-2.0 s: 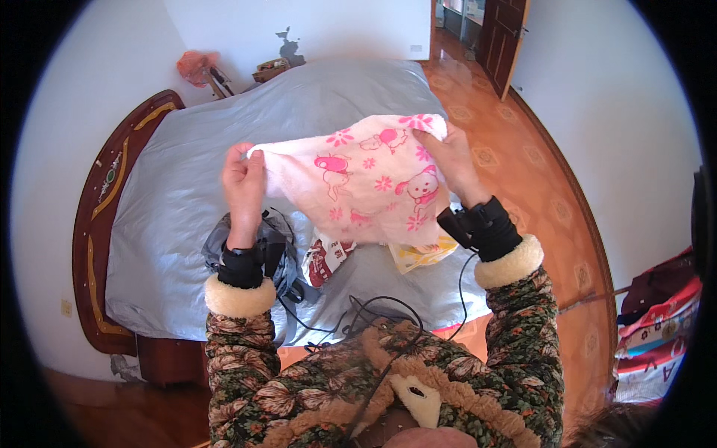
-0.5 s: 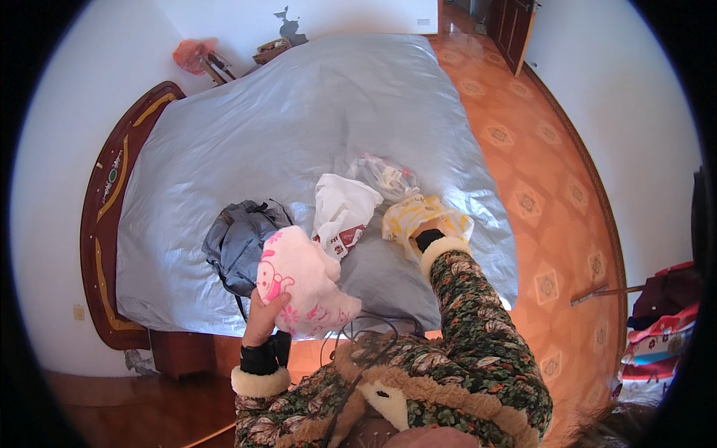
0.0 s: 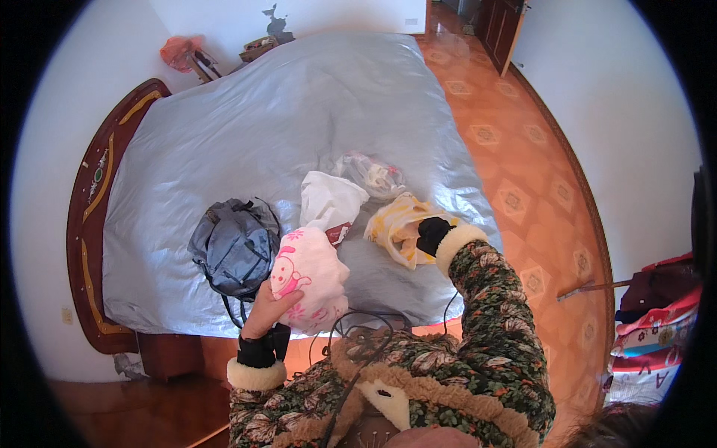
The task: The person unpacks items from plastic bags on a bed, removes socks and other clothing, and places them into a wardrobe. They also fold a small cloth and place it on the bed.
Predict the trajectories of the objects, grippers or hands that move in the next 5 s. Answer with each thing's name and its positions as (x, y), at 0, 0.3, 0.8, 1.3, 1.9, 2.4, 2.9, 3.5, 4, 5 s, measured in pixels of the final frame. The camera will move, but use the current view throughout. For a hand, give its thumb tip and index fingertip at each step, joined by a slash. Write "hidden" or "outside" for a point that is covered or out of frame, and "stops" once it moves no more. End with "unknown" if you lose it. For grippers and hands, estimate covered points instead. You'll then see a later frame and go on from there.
pink cartoon-print towel: (310, 277) (343, 281) (392, 293) (374, 284) (388, 280) (391, 274) (364, 272) (334, 234) hidden hidden
peach towel with green vine print: hidden hidden (413, 256) (438, 219) (452, 222) (410, 212) (391, 204) (442, 149) (347, 259) (296, 263)
yellow and white plastic bag: (403, 230) (414, 242) (406, 242) (413, 254) (431, 250) (462, 289) (462, 289) (462, 289) (462, 289) (422, 259)
left hand: (301, 293)/(302, 278) (340, 303)/(343, 281) (388, 281)/(389, 261) (379, 261)/(372, 250) (395, 264)/(394, 227) (376, 226)/(387, 226) (341, 213)/(356, 214) (327, 217)/(329, 192) (331, 222)/(357, 216) (277, 282)/(278, 249)
right hand: (398, 233)/(395, 231) (403, 231)/(398, 228) (406, 254)/(395, 248) (478, 200)/(469, 194) (481, 213)/(464, 205) (444, 223)/(432, 191) (431, 207)/(417, 202) (443, 153)/(430, 144) (370, 305)/(352, 293) (412, 260)/(410, 253)

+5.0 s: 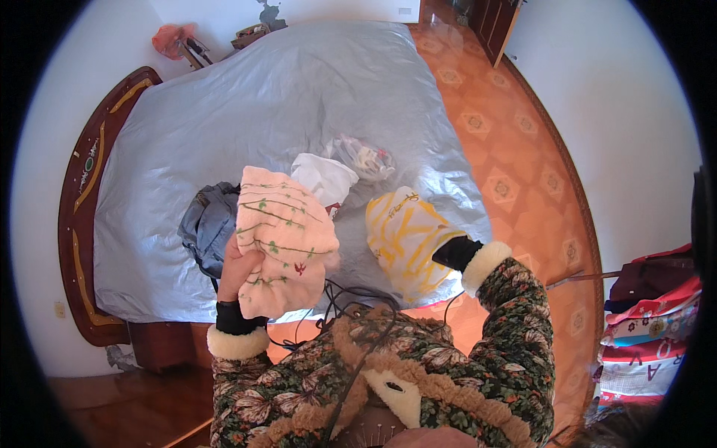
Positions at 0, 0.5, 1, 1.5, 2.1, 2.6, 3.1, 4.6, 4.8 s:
pink cartoon-print towel: hidden hidden hidden hidden hidden (285, 369) hidden (204, 435) (186, 431)
peach towel with green vine print: (282, 237) (313, 242) (316, 251) (324, 292) (323, 302) (257, 350) hidden (211, 423) (196, 417)
pink cartoon-print towel: hidden (409, 234) (415, 183) (290, 220) (332, 222) (332, 246) (234, 385) (222, 413) (230, 408)
yellow and white plastic bag: (409, 239) (410, 248) (347, 222) stops
left hand: (264, 256)/(265, 223) (298, 250)/(305, 220) (311, 240)/(301, 188) (310, 236)/(300, 205) (289, 248)/(299, 239) (239, 335)/(233, 312) (208, 364)/(219, 350) (190, 425)/(181, 398) (176, 426)/(167, 399)
right hand: (399, 238)/(396, 232) (403, 226)/(403, 225) (413, 142)/(401, 137) (331, 264)/(306, 163) (345, 180)/(327, 187) (338, 201)/(319, 196) (264, 410)/(244, 406) (233, 415)/(217, 405) (252, 410)/(245, 392)

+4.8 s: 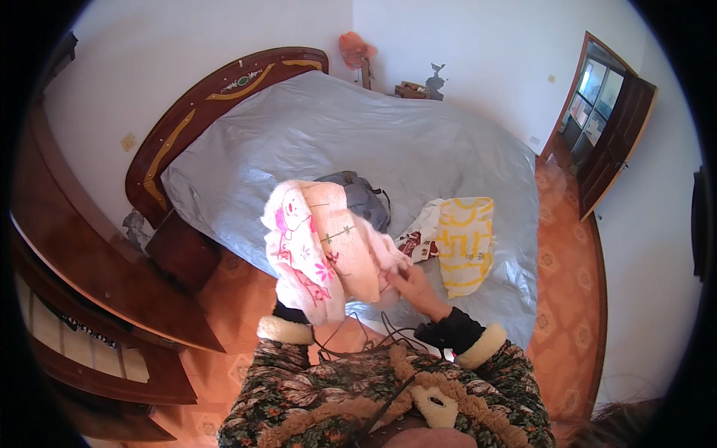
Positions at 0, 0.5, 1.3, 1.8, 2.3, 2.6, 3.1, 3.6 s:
pink cartoon-print towel: (300, 255) (372, 252) (372, 299) hidden hidden hidden hidden hidden
peach towel with green vine print: (345, 244) (426, 261) (395, 233) (394, 247) (441, 249) (456, 238) (526, 264) (541, 335)
left hand: (314, 235)/(321, 215) (366, 246)/(369, 224) (386, 276)/(388, 253) (399, 276)/(400, 257) (456, 271)/(457, 247) (472, 266)/(474, 247) (502, 273)/(502, 262) (520, 360)/(530, 344)
right hand: (389, 280)/(387, 267) (409, 266)/(400, 244) (387, 272)/(389, 251) (406, 282)/(417, 275) (470, 255)/(475, 244) (458, 255)/(475, 231) (526, 286)/(529, 274) (524, 361)/(542, 345)

